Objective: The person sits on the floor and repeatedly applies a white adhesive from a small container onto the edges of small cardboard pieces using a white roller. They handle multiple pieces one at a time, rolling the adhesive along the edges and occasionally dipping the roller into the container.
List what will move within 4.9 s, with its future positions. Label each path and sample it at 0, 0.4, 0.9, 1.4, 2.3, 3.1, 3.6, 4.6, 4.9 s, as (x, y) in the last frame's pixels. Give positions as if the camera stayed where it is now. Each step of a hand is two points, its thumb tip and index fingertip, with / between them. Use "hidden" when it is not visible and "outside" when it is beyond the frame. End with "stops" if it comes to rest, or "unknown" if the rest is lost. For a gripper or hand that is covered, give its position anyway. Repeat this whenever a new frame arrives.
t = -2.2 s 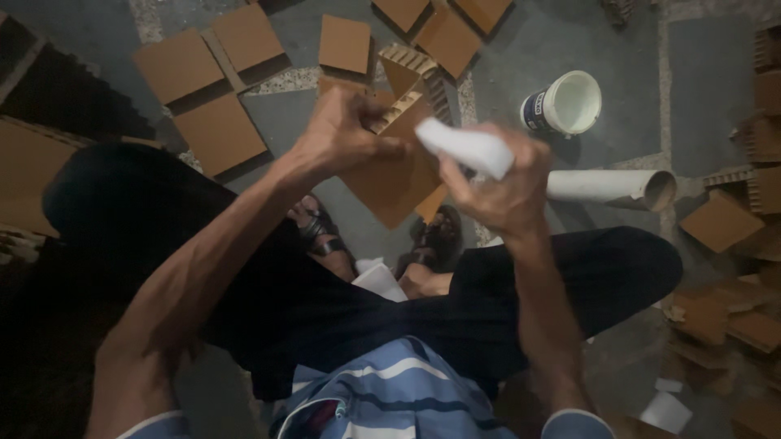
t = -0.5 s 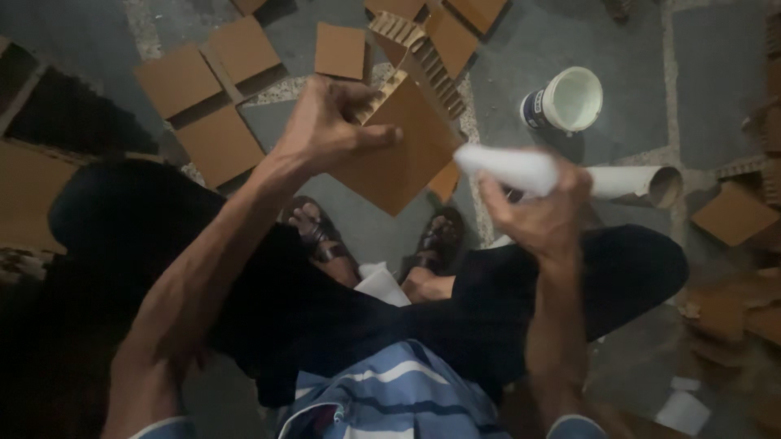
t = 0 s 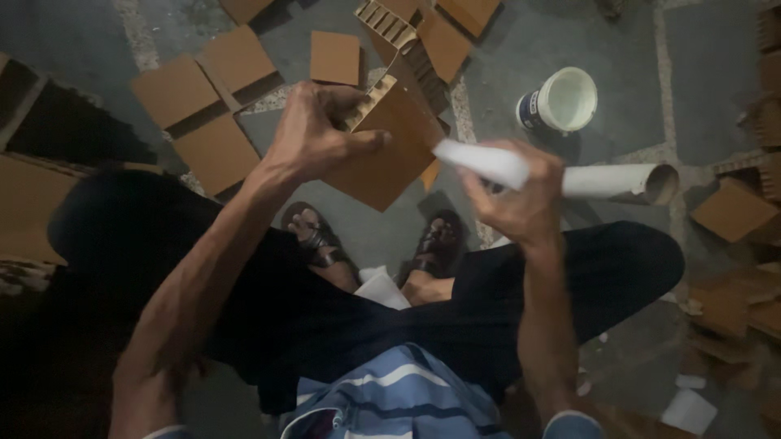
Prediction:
white foam applicator block: (483, 162) (581, 132) (549, 98) (533, 99) (536, 149) (522, 157) (494, 149) (496, 146) (501, 142)
three-panel honeycomb cardboard piece: (388, 122) (414, 97) (418, 133) (421, 136) (415, 130) (405, 140) (398, 135) (396, 132) (400, 128)
left hand: (378, 141)/(373, 110) (359, 192)/(359, 154) (361, 210)/(363, 182) (353, 215)/(357, 190) (358, 211)/(363, 181) (385, 143)/(377, 124) (383, 141)/(372, 121) (381, 143)/(372, 120) (382, 150)/(372, 116)
right hand: (469, 166)/(484, 143) (565, 137)/(560, 124) (529, 114)/(534, 88) (511, 121)/(511, 97) (515, 164)/(508, 148) (496, 161)/(516, 151) (474, 153)/(489, 125) (475, 151)/(489, 122) (479, 147)/(497, 120)

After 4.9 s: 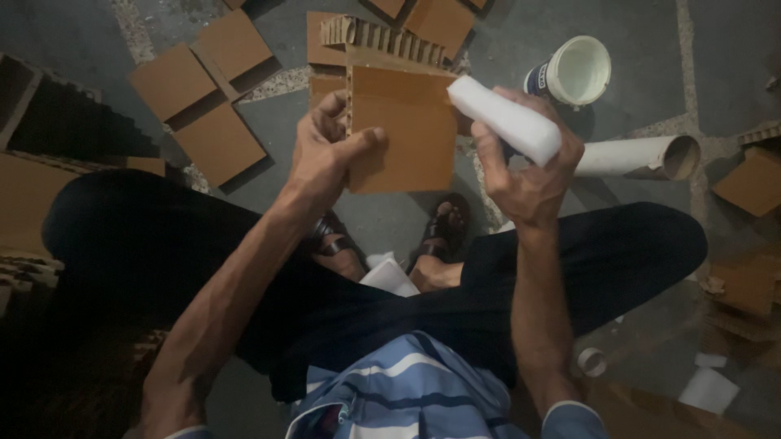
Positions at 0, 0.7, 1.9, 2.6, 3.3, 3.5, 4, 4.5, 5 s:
white foam applicator block: (504, 119) (485, 125) (490, 192) (503, 170) (462, 139) (457, 213) (465, 171) (439, 177) (436, 178)
three-panel honeycomb cardboard piece: (398, 109) (392, 103) (398, 90) (396, 87) (386, 75) (371, 74) (357, 68) (229, 16) (133, 24)
left hand: (379, 133)/(368, 97) (367, 113)/(373, 86) (360, 103)/(368, 80) (357, 98)/(365, 74) (348, 89)/(359, 69) (336, 83)/(347, 64) (327, 86)/(330, 59) (177, 20)/(192, 17) (170, 18)/(180, 15)
right hand: (481, 125)/(500, 96) (475, 135)/(479, 94) (482, 191)/(471, 159) (484, 175)/(480, 149) (460, 148)/(462, 109) (455, 208)/(457, 169) (462, 187)/(449, 138) (429, 186)/(428, 160) (426, 188)/(428, 163)

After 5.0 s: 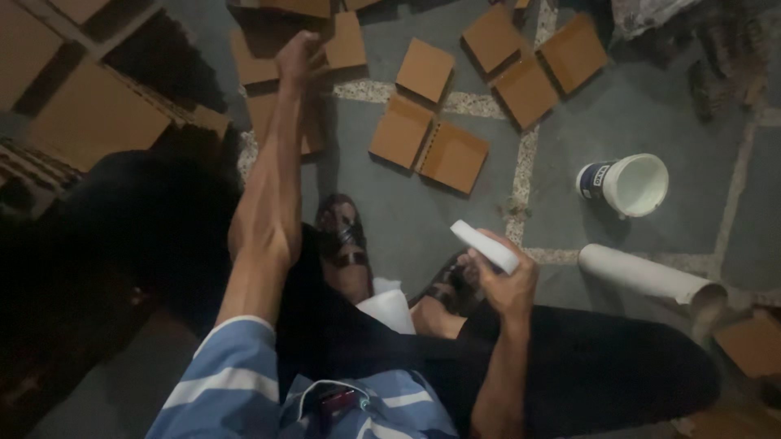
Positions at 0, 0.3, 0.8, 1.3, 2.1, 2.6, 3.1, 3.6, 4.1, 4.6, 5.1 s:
white foam applicator block: (484, 246) (494, 253) (489, 252) (624, 210) (644, 197) (664, 212) (644, 209) (641, 218) (571, 209) (517, 238) (525, 256)
three-panel honeycomb cardboard piece: (290, 71) (290, 71) (306, 104) (297, 108) (308, 84) (401, 123) (406, 126) (436, 135) (447, 142) (437, 136) (440, 140)
left hand: (304, 26)/(312, 27) (261, 42)/(240, 34) (278, 97)/(245, 79) (256, 102)/(240, 91) (261, 124)/(245, 95) (380, 155)/(340, 91) (393, 165)/(354, 99) (424, 165)/(391, 109) (435, 167)/(403, 114) (424, 162)/(398, 115) (425, 164)/(411, 123)
right hand: (472, 251)/(482, 230) (480, 257)/(491, 237) (478, 259)/(490, 239) (602, 218)/(623, 216) (634, 199)/(643, 202) (670, 209)/(673, 213) (652, 211)/(650, 212) (662, 213)/(650, 218) (582, 217)/(581, 208) (516, 236)/(518, 232) (521, 247)/(524, 236)

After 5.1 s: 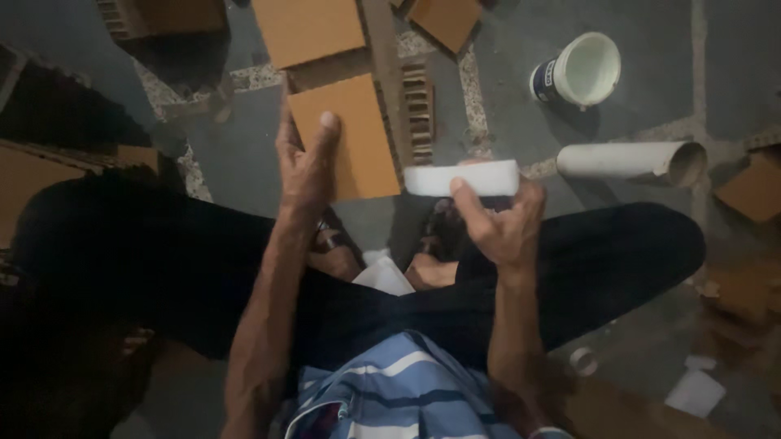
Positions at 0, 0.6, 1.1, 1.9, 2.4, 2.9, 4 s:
white foam applicator block: (461, 179) (466, 193) (461, 178) (445, 109) (492, 49) (640, 80) (608, 75)
three-panel honeycomb cardboard piece: (342, 83) (351, 88) (336, 77) (339, 115) (366, 136) (361, 123) (374, 133)
left hand: (329, 117)/(303, 76) (341, 120)/(316, 72) (332, 115)/(305, 67) (315, 107)/(253, 61) (358, 134)/(314, 78) (345, 118)/(313, 69) (355, 123)/(328, 82)
right hand: (454, 172)/(454, 159) (466, 183)/(462, 175) (464, 169)/(460, 161) (435, 121)/(444, 97) (480, 60)/(479, 53) (628, 89)/(630, 92) (622, 64)/(614, 74)

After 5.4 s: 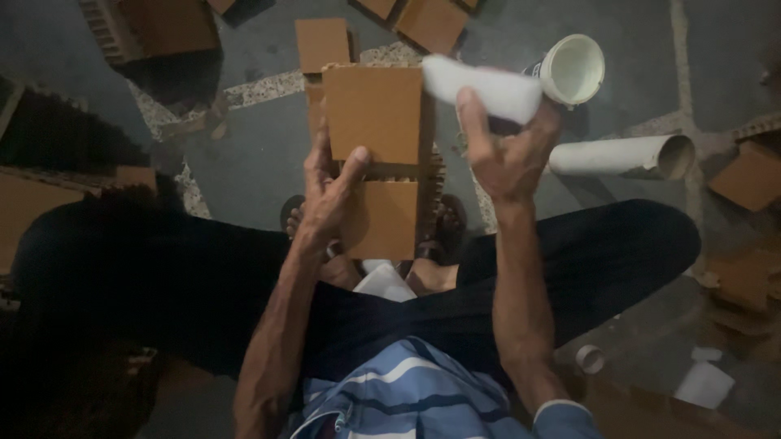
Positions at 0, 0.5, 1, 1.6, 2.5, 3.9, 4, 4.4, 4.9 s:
white foam applicator block: (482, 88) (504, 92) (472, 187) (474, 194) (507, 217) (613, 70) (601, 71) (633, 66) (597, 61)
three-panel honeycomb cardboard piece: (376, 162) (384, 167) (376, 162) (374, 166) (362, 142) (362, 134) (364, 130) (350, 90) (359, 93)
left hand: (363, 153)/(343, 106) (371, 154)/(353, 110) (363, 151)/(352, 109) (360, 156)/(352, 112) (332, 133)/(340, 110) (293, 133)/(320, 113) (301, 131)/(326, 110) (317, 133)/(339, 126) (355, 146)/(345, 121)
right hand: (472, 104)/(486, 85) (499, 101)/(503, 97) (465, 191)/(470, 180) (479, 194)/(479, 184) (500, 231)/(506, 213) (607, 70)/(620, 69) (593, 74)/(607, 73) (639, 54)/(635, 70) (611, 62)/(595, 62)

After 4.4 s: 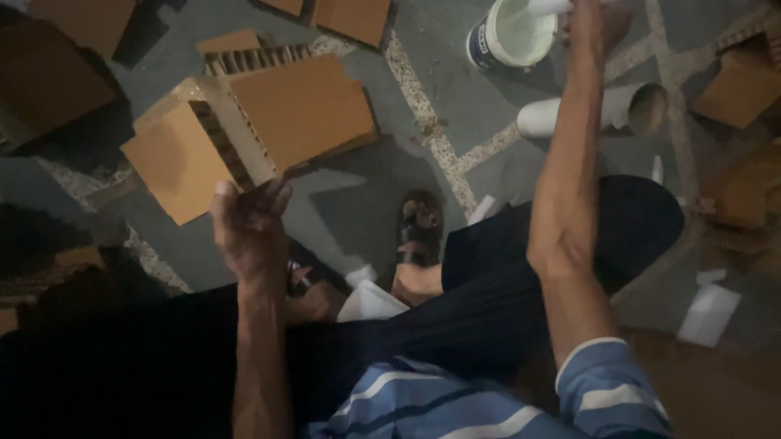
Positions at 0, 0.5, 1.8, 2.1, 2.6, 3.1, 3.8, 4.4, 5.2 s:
white foam applicator block: (561, 5) (503, 28) (362, 165) (294, 105) (308, 107) (386, 110) (383, 163) (391, 124) (416, 151)
three-panel honeycomb cardboard piece: (244, 128) (257, 126) (264, 134) (245, 138) (256, 134) (271, 135) (258, 148) (277, 155) (285, 157)
left hand: (219, 186)/(248, 166) (269, 185)/(256, 157) (263, 189)/(267, 163) (257, 194)/(264, 163) (266, 187)/(276, 162) (256, 203)/(265, 168) (240, 212)/(269, 162) (252, 217)/(283, 167) (241, 216)/(282, 168)
right hand: outside/(565, 9) (516, 27)/(503, 28) (351, 179)/(364, 154) (279, 122)/(293, 91) (296, 126)/(314, 89) (373, 117)/(380, 99) (374, 178)/(382, 160) (377, 131)/(390, 106) (395, 172)/(427, 139)

